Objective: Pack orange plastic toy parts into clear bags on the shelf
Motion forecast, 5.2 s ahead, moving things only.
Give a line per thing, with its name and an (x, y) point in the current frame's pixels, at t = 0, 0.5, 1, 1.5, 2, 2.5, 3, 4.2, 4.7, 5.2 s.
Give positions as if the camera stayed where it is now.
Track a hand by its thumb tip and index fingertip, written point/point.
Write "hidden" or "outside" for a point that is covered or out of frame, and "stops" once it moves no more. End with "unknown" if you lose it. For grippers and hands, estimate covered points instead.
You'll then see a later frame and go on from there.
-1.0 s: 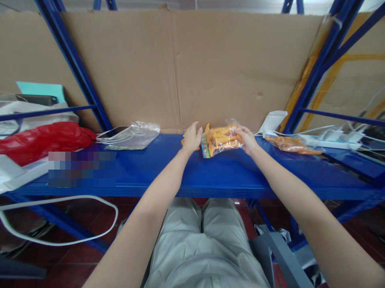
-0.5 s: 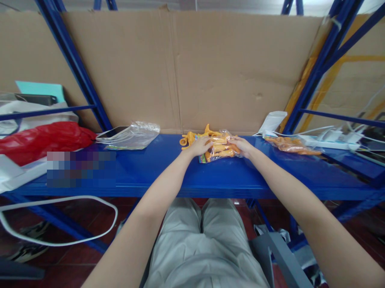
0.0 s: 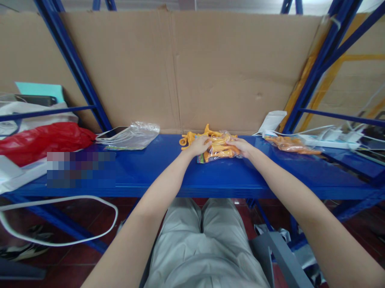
clear plastic bag with colorful header: (218, 148) (216, 144) (202, 147) (198, 151) stops
bunch of orange plastic toy parts: (220, 148) (219, 143) (203, 145) (198, 152) stops
left hand: (210, 142)/(211, 141) (210, 131)/(205, 121) (201, 125)/(204, 127) (194, 129)/(195, 132) (195, 135)/(198, 131) (195, 137)/(198, 131) (191, 134)/(191, 126) (192, 127)/(187, 127) (189, 128)/(186, 120) (198, 137)/(189, 135)
right hand: (223, 143)/(224, 140) (224, 132)/(225, 129) (205, 132)/(205, 129) (202, 140)/(200, 138) (211, 155)/(203, 140) (217, 156)/(206, 139) (215, 144)/(210, 146) (215, 139)/(212, 137) (217, 133)/(216, 137) (219, 132)/(219, 135)

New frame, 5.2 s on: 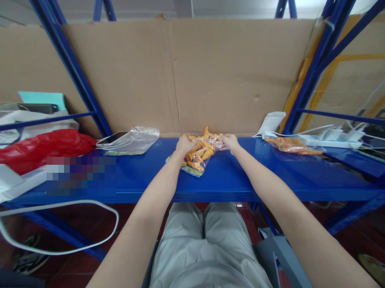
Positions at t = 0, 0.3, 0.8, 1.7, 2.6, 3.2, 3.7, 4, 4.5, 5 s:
clear plastic bag with colorful header: (199, 154) (198, 156) (202, 155) (204, 142) (212, 132) (216, 126) (207, 125) (206, 127) (203, 126) (202, 124)
bunch of orange plastic toy parts: (199, 154) (198, 155) (202, 155) (204, 142) (212, 135) (214, 132) (208, 133) (207, 135) (203, 134) (202, 134)
left hand: (197, 140)/(189, 138) (199, 141)/(192, 143) (200, 140)/(196, 148) (197, 129)/(201, 132) (197, 130)/(199, 127) (202, 115)/(204, 108) (193, 112)/(190, 109) (196, 119)/(200, 124) (196, 116)/(197, 117) (193, 109)/(194, 113)
right hand: (218, 134)/(218, 138) (210, 144)/(211, 148) (214, 143)/(213, 142) (214, 138)/(208, 136) unknown

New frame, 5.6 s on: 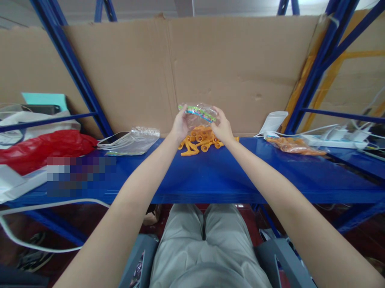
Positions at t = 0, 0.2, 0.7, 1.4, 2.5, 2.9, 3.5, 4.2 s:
clear plastic bag with colorful header: (199, 117) (202, 113) (203, 104) (203, 140) (202, 138) (195, 130) (210, 118) (214, 121)
left hand: (184, 102)/(192, 110) (176, 102)/(193, 114) (179, 107)/(193, 117) (193, 132)/(193, 134) (187, 125)/(186, 132) (174, 121)/(178, 130) (197, 127)/(192, 139) (196, 130)/(194, 139)
right hand: (209, 120)/(210, 105) (213, 115)/(215, 100) (219, 107)/(218, 94) (216, 134)/(217, 137) (220, 127)/(220, 131) (211, 130)/(215, 139) (227, 120)/(225, 128) (229, 119)/(226, 127)

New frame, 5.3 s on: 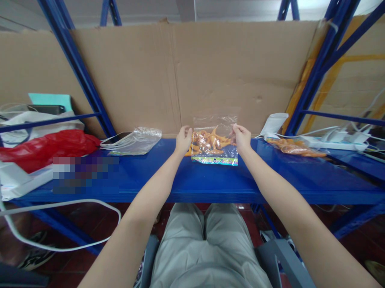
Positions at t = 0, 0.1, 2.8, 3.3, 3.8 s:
clear plastic bag with colorful header: (215, 141) (221, 136) hidden (140, 139) hidden
left hand: (191, 127)/(191, 126) (204, 132)/(198, 122) unknown
right hand: (232, 124)/(230, 126) (239, 121)/(237, 122) (235, 132)/(235, 128) (233, 133)/(234, 128) (231, 134)/(231, 130)

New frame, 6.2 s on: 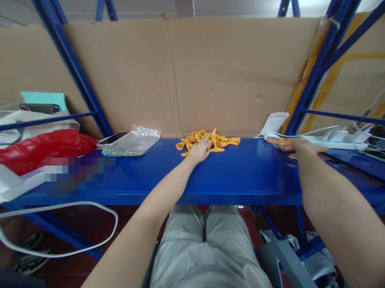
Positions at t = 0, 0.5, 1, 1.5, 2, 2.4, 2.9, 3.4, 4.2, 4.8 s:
clear bag of orange toy legs: hidden hidden (281, 130) (231, 130) (222, 146) (215, 151) (214, 146) (215, 150) (214, 154) (210, 153)
left hand: (208, 150)/(212, 141) (208, 149)/(212, 140) (203, 141)/(207, 133) (203, 133)/(203, 123) (209, 141)/(210, 136) (209, 140)/(206, 137) (202, 135)/(202, 137) (199, 134)/(197, 132) unknown

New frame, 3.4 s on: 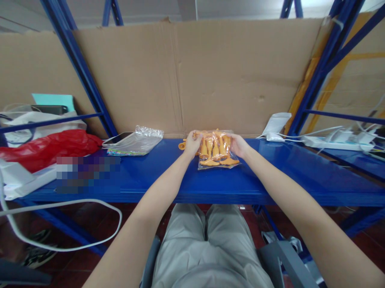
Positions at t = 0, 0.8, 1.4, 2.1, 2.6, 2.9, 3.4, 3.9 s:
clear bag of orange toy legs: (217, 150) (216, 154) (212, 153) (214, 151) (228, 142) (225, 138) (214, 134) (218, 133)

